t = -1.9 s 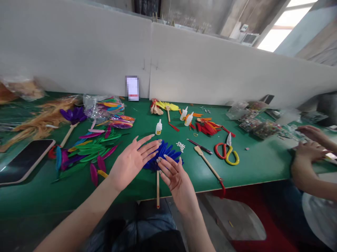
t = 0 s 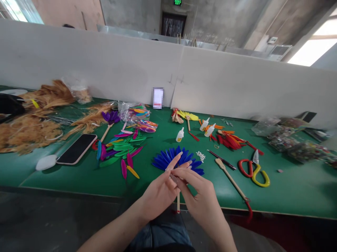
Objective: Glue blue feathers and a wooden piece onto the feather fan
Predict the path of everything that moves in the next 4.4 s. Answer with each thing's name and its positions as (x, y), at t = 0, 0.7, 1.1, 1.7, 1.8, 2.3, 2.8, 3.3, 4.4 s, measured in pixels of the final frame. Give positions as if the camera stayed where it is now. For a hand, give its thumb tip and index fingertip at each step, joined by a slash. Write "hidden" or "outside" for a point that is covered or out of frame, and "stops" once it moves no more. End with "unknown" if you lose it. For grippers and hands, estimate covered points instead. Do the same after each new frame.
left hand: (172, 167)/(177, 153) (171, 166)/(172, 151) (168, 165)/(174, 152) (163, 171)/(163, 153) (167, 176)/(165, 159) (165, 168)/(171, 167) (166, 173)/(170, 173) (167, 168)/(168, 171) (163, 159)/(164, 163)
right hand: (177, 178)/(167, 174) (175, 179)/(165, 171) (176, 176)/(167, 171) (183, 167)/(174, 159) (183, 168)/(174, 159) (186, 176)/(176, 158) (183, 178)/(174, 157) (183, 178)/(177, 152) (190, 173)/(179, 151)

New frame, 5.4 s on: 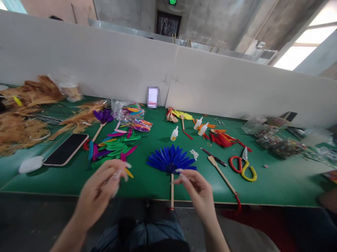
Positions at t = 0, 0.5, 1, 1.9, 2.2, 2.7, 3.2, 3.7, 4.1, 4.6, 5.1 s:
right hand: (181, 178)/(177, 169) (191, 178)/(185, 176) (187, 177)/(182, 179) (170, 168)/(171, 178) (169, 171)/(165, 178) (168, 172)/(161, 174) (165, 176)/(162, 171) (164, 176)/(169, 170) (165, 178)/(170, 171) (167, 180)/(172, 167) (167, 182)/(177, 170)

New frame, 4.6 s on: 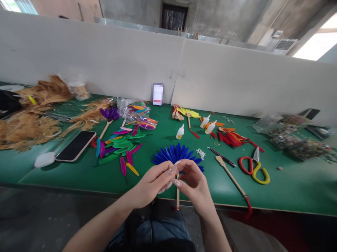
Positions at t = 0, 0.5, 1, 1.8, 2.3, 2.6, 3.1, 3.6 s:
left hand: (175, 169)/(168, 183) (176, 177)/(167, 188) (179, 185)/(167, 194) (180, 183)/(166, 191) (177, 175)/(166, 188) (174, 174)/(166, 192) (180, 179)/(171, 192) (179, 173)/(173, 188)
right hand: (173, 181)/(178, 167) (173, 183)/(184, 171) (172, 194)/(182, 168) (171, 190)/(184, 170) (172, 191)/(181, 169) (176, 187)/(184, 167) (176, 187)/(186, 167) (179, 188)/(177, 167)

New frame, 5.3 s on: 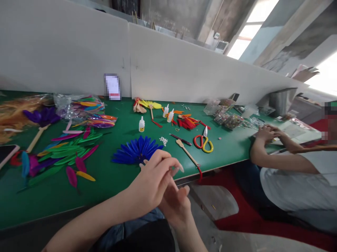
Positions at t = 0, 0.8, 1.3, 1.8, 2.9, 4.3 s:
left hand: (174, 169)/(182, 169) (148, 151)/(176, 162) (142, 149)/(173, 162) (139, 152)/(170, 161) (126, 162)/(158, 156) (119, 164)/(151, 160)
right hand: (186, 186)/(156, 166) (167, 161)/(164, 162) (161, 163)/(163, 162) (161, 154)/(159, 164) (155, 162)/(158, 177) (140, 175)/(131, 177)

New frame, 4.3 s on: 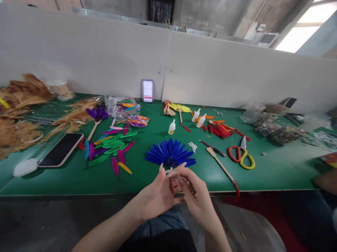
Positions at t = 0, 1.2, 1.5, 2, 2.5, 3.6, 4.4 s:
left hand: (162, 164)/(188, 165) (160, 155)/(164, 145) (173, 189)/(173, 159) (177, 190)/(177, 161) (177, 190)/(178, 163) (177, 190)/(178, 164) unknown
right hand: (179, 178)/(171, 178) (207, 199)/(201, 188) (196, 188)/(191, 182) (195, 184)/(192, 173) (195, 183)/(191, 172) (190, 141)/(191, 136) (181, 142)/(181, 138)

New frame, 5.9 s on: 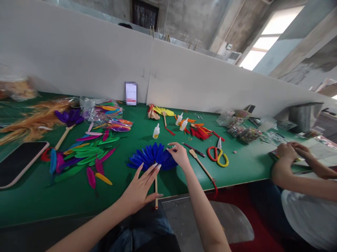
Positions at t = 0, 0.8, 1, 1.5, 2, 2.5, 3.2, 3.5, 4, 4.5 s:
right hand: (168, 148)/(168, 146) (167, 146)/(167, 144) (166, 145)/(166, 143) (166, 145)/(166, 143) (171, 143)/(171, 142) (163, 146)/(163, 142) (164, 146)/(163, 143) (164, 143)/(165, 143) (179, 155)/(177, 150) (185, 171)/(185, 164)

